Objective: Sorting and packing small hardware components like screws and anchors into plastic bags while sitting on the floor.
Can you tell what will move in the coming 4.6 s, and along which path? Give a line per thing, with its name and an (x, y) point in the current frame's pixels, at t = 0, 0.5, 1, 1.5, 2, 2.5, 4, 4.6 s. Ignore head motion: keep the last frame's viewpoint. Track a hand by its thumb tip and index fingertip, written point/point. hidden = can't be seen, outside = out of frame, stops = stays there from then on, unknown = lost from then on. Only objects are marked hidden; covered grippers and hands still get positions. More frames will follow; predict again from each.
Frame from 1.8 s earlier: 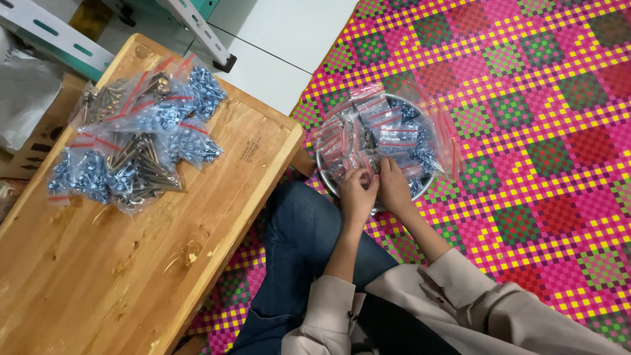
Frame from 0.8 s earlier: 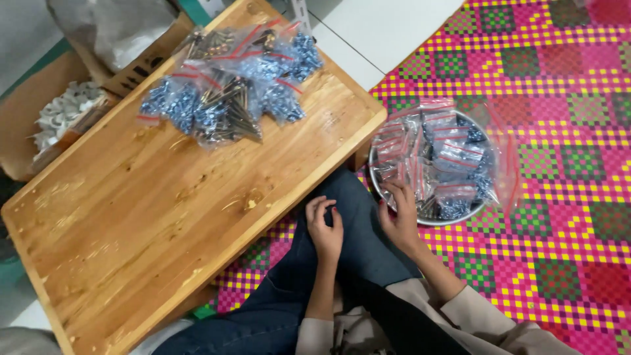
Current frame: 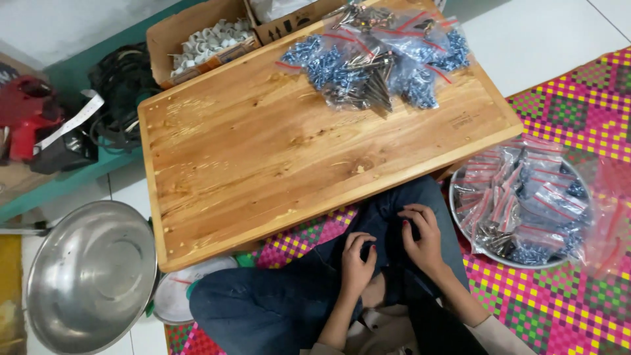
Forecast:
zip bag of blue screws: (330, 60) (330, 60) (330, 60) (330, 60) (326, 62) (328, 58) (299, 153) (285, 161)
left hand: (372, 246)/(375, 241) (361, 252)/(364, 245) (353, 253)/(357, 247) (347, 259)/(350, 252) (346, 261)/(350, 254) (339, 260)/(346, 256) (294, 177)/(283, 157) (278, 183)/(270, 163)
right hand: (408, 219)/(399, 215) (384, 228)/(375, 226) (384, 223)/(372, 225) (393, 104)/(390, 87) (326, 53)/(335, 27) (345, 42)/(335, 41) (316, 151)/(304, 139) (304, 169)/(293, 160)

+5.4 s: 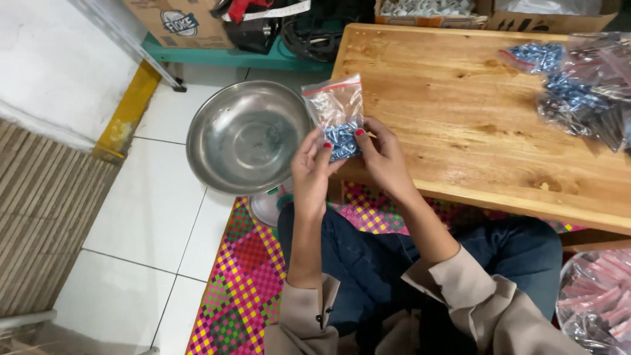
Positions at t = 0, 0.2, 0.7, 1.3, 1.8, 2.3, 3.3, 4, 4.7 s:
zip bag of blue screws: (337, 120) (294, 124) (244, 141) (253, 137) (249, 142) (253, 146) stops
left hand: (328, 145)/(321, 128) (290, 149)/(281, 134) (250, 148)/(234, 145) (259, 140)/(236, 138) (249, 147)/(237, 140) (281, 222)/(279, 216) (299, 240)/(302, 237) stops
right hand: (360, 127)/(347, 121) (314, 129)/(303, 122) (262, 141)/(260, 135) (260, 150)/(266, 131) (267, 137)/(259, 124) (290, 216)/(282, 218) (308, 233)/(301, 234) stops

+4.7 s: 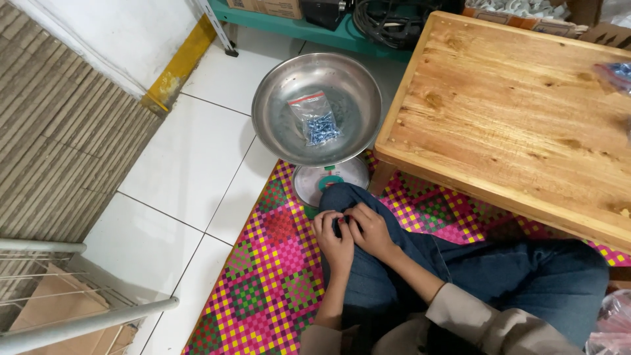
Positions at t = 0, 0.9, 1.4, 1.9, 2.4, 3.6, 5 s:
zip bag of blue screws: (314, 119) (314, 119) (314, 119) (313, 116) (313, 117) (331, 104) outside
left hand: (338, 221)/(342, 219) (337, 220)/(343, 220) (303, 143)/(301, 135) (303, 120)/(292, 112) (307, 127)/(304, 130) (319, 111)/(316, 103) outside
right hand: (351, 216)/(343, 216) (352, 215)/(343, 215) (335, 123)/(331, 119) (324, 111)/(335, 114) (326, 110)/(331, 119) (344, 93)/(337, 103) outside

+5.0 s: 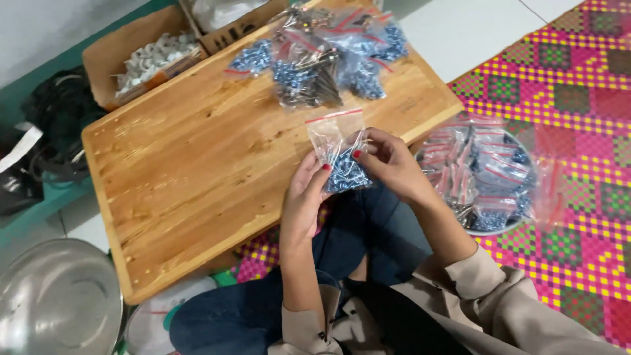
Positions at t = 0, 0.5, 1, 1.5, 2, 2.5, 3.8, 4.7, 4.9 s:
zip bag of blue screws: (340, 153) (482, 150) (540, 186) (558, 210) (562, 195) (525, 179) (531, 187) (531, 192) (531, 192)
left hand: (330, 165)/(325, 144) (464, 154)/(465, 135) (529, 181)/(530, 170) (542, 198)/(545, 191) (522, 204)/(520, 195) (512, 209)/(515, 203) (504, 203)/(506, 199) (416, 186)/(419, 177) (403, 197)/(406, 188)
right hand: (354, 154)/(352, 148) (485, 158)/(487, 142) (537, 195)/(544, 189) (549, 213)/(554, 215) (559, 199)/(566, 198) (526, 178)/(530, 179) (556, 184)/(572, 174) (500, 190)/(498, 184) (451, 191)/(447, 185)

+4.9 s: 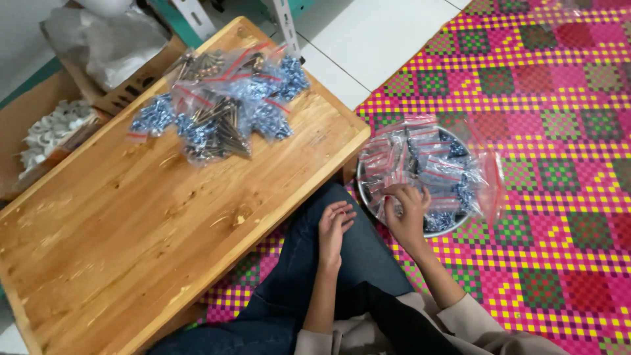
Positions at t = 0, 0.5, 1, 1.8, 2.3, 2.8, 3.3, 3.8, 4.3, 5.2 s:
zip bag of blue screws: (152, 117) (152, 117) (152, 117) (152, 117) (140, 115) (130, 127) (98, 222) (136, 230) (165, 223) (73, 315)
left hand: (343, 214)/(345, 203) (319, 237)/(322, 226) (276, 269)/(279, 257) (249, 290)/(253, 278) (248, 296)/(252, 283) (226, 313)/(227, 305) (109, 322)/(73, 291) (128, 263)/(125, 240) (160, 248)/(156, 231) (74, 343)/(68, 317)
right hand: (386, 200)/(380, 196) (334, 225)/(330, 224) (293, 258)/(287, 261) (171, 233)/(162, 227) (136, 150)/(149, 137) (134, 127)/(111, 126) (68, 202)/(63, 211) (146, 218)/(125, 173) (176, 222)/(168, 224) (74, 308)/(75, 315)

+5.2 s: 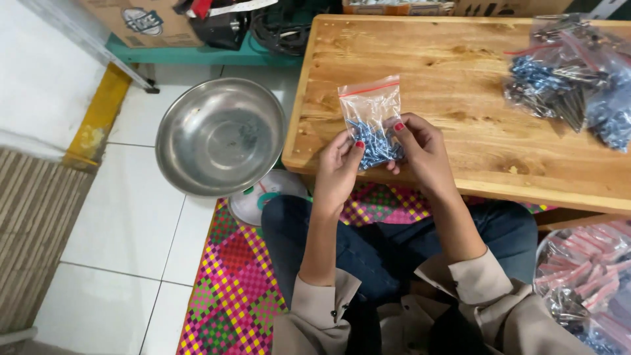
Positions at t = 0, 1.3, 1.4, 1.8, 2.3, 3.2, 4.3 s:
zip bag of blue screws: (373, 124) (223, 144) (225, 143) (227, 146) stops
left hand: (365, 141)/(359, 122) (219, 141)/(209, 140) (223, 140)/(213, 139) (225, 141)/(216, 138) (189, 185)/(182, 168) (281, 238)/(274, 226) (280, 239)/(275, 227)
right hand: (396, 121)/(383, 125) (238, 138)/(241, 141) (241, 140)/(243, 140) (244, 144)/(245, 141) (244, 130)/(238, 129) (280, 235)/(280, 236) (280, 235)/(280, 238)

